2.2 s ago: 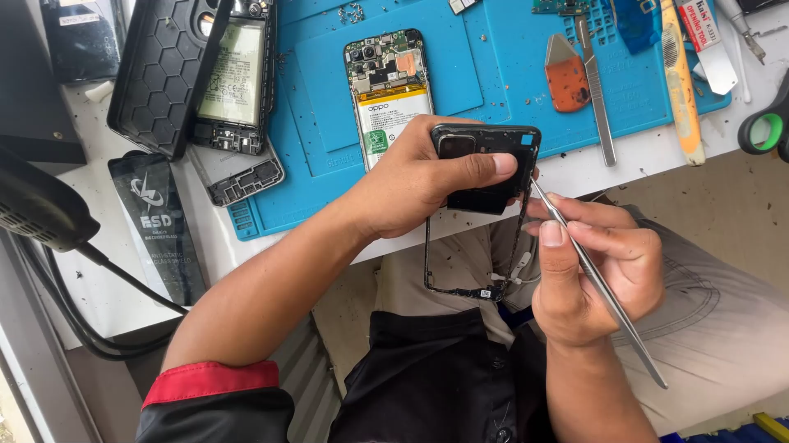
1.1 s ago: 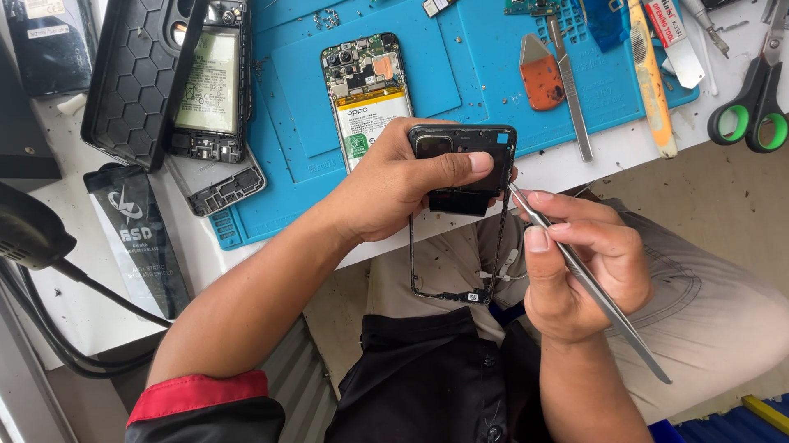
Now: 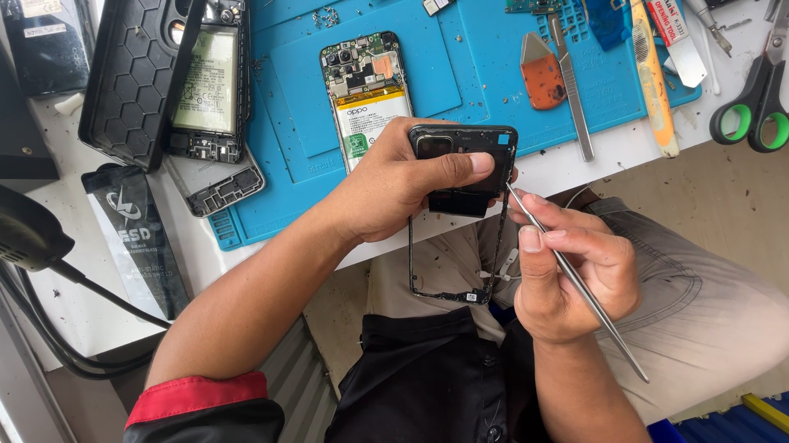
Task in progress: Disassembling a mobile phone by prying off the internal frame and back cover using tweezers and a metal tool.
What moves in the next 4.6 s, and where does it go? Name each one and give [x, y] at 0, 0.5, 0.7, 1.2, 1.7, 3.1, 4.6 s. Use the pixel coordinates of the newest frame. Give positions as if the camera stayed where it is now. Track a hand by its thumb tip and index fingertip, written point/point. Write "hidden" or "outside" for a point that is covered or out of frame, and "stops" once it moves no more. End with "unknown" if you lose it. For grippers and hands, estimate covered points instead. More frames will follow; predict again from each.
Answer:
long metal tweezers: [577, 282] [574, 276] [575, 274] [575, 279] [572, 275] [568, 277] [659, 295]
left hand: [489, 163]/[482, 170] [490, 164]/[491, 175] [490, 164]/[483, 177] [488, 164]/[489, 170] [491, 167]/[482, 181] [494, 173]/[469, 193] [497, 173]/[501, 182]
right hand: [530, 230]/[554, 237] [530, 226]/[554, 235] [534, 222]/[559, 231] [530, 230]/[555, 236] [531, 225]/[553, 232] [524, 231]/[550, 238] [606, 238]/[631, 223]

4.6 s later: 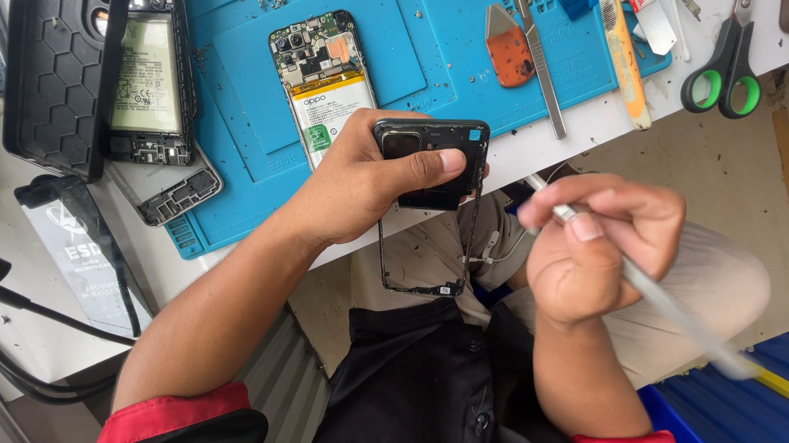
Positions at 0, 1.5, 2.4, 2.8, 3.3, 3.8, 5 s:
long metal tweezers: [635, 276] [549, 294] [527, 270] [534, 320] [523, 293] [540, 309] [555, 301]
left hand: [463, 160]/[470, 168] [457, 146]/[460, 153] [455, 143]/[452, 158] [446, 131]/[460, 144] [445, 128]/[450, 143] [445, 130]/[456, 138] [445, 126]/[450, 136]
right hand: [580, 220]/[605, 203] [470, 217]/[490, 199] [469, 209]/[484, 158] [473, 240]/[474, 211] [458, 223]/[482, 168] [468, 224]/[484, 225] [480, 219]/[484, 201]

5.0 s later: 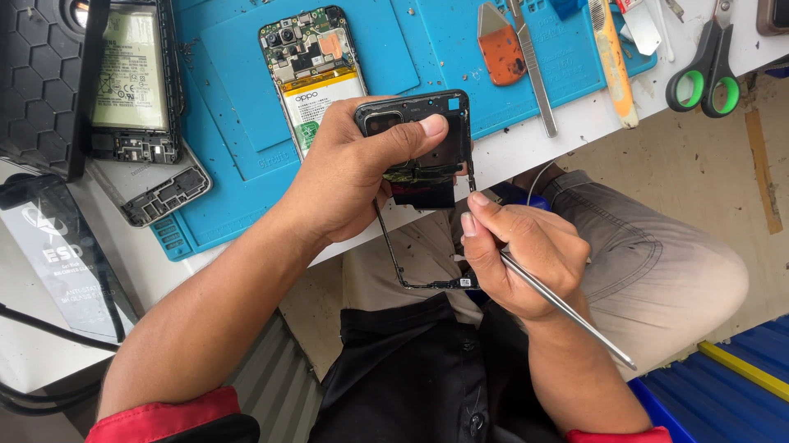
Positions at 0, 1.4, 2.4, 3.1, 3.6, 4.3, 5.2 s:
long metal tweezers: [551, 298] [547, 293] [557, 295] [555, 293] [578, 237] [576, 217] [565, 234]
left hand: [441, 123]/[446, 134] [439, 121]/[441, 136] [438, 120]/[448, 131] [435, 123]/[443, 132] [431, 119]/[446, 124] [429, 122]/[430, 127] [431, 118]/[434, 128]
right hand: [475, 217]/[480, 199] [470, 212]/[480, 191] [465, 216]/[479, 212] [457, 225]/[486, 222] [459, 249]/[462, 219] [471, 203]/[464, 221] [466, 236]/[453, 219]

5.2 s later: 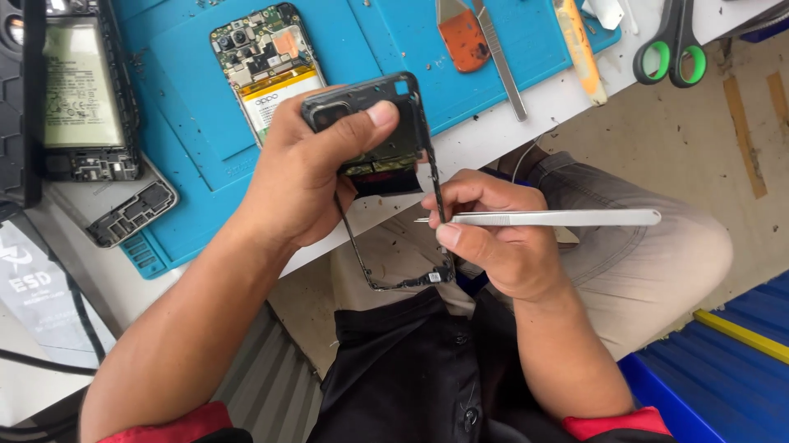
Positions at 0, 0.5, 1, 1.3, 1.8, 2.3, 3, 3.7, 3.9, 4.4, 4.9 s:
black phone inner frame: [382, 176] [401, 222] [402, 234] [402, 234] [417, 227] [414, 232] [404, 238] [405, 251] [405, 249] [408, 257] [406, 268]
long metal tweezers: [540, 218] [571, 210] [582, 203] [574, 207] [564, 209] [553, 212] [604, 216] [582, 202] [603, 205] [605, 221] [532, 223]
left hand: [390, 111]/[398, 121] [432, 171]/[418, 190] [441, 188]/[419, 210] [437, 185]/[402, 207] [437, 187]/[448, 197] [439, 194]/[453, 206] [445, 197]/[454, 212] [451, 216]/[449, 239] [447, 210]/[464, 223] [453, 225]/[454, 239] [456, 239]/[440, 261]
right hand: [442, 228]/[429, 212] [452, 188]/[446, 161] [480, 155]/[477, 199] [457, 191]/[451, 184] [485, 173]/[472, 201] [474, 174]/[467, 208] [497, 173]/[482, 163] [494, 171]/[476, 219] [509, 179]/[478, 186] [491, 201]/[467, 191] [448, 211]/[464, 230]

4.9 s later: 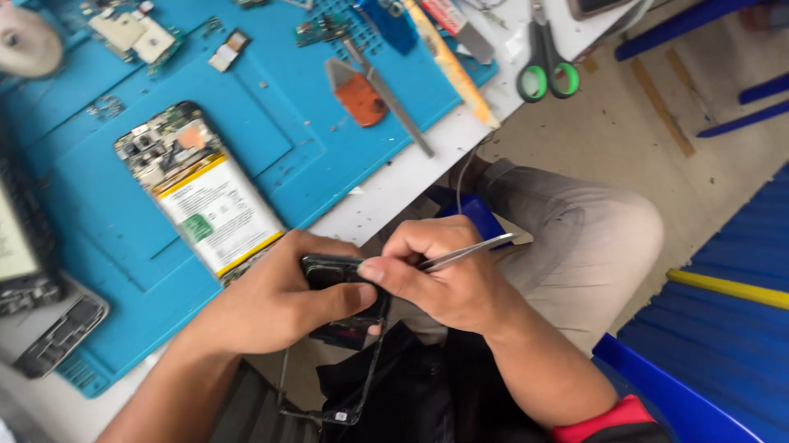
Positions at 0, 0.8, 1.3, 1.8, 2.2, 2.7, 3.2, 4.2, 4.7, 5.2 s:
black phone inner frame: [338, 330] [351, 334] [357, 312] [340, 314] [339, 332] [340, 329] [334, 338] [340, 342] [340, 344] [345, 350]
long metal tweezers: [448, 257] [433, 259] [505, 211] [490, 213] [451, 222] [448, 202] [470, 251] [413, 233] [414, 251] [373, 261]
left hand: [379, 291]/[371, 314] [386, 298]/[398, 309] [385, 275]/[387, 288] [366, 279]/[354, 298] [372, 294]/[361, 312] [376, 296]/[357, 311] [378, 303]/[359, 316] [384, 306]/[354, 320] [383, 308]/[378, 326] [390, 304]/[377, 315]
right hand: [366, 266]/[390, 276] [362, 281]/[402, 283] [407, 251]/[387, 243] [398, 247]/[389, 250] [371, 267]/[411, 275] [396, 231]/[395, 262] [408, 275]/[395, 251] [378, 253]/[391, 265] [380, 276]/[382, 273] [350, 274]/[389, 279]

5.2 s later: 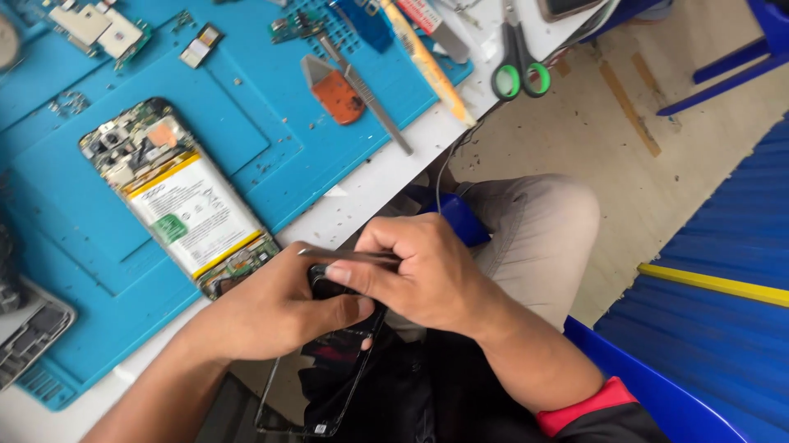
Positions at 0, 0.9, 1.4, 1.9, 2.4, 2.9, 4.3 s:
black phone inner frame: [330, 348] [358, 326] [356, 333] [356, 334] [367, 309] [351, 317] [351, 329]
long metal tweezers: [357, 257] [401, 244] [385, 239] [373, 231] [413, 200] [430, 211] [416, 220]
left hand: [376, 301]/[363, 312] [372, 286]/[366, 300] [374, 291]/[371, 303] [372, 293]/[369, 301] [380, 270]/[369, 282] [370, 281]/[361, 290] [378, 287]/[348, 301]
right hand: [334, 271]/[374, 276] [387, 265]/[390, 270] [368, 251]/[416, 268] [360, 250]/[407, 266] [394, 223]/[397, 241] [393, 244]/[381, 219] [385, 248]/[372, 232]

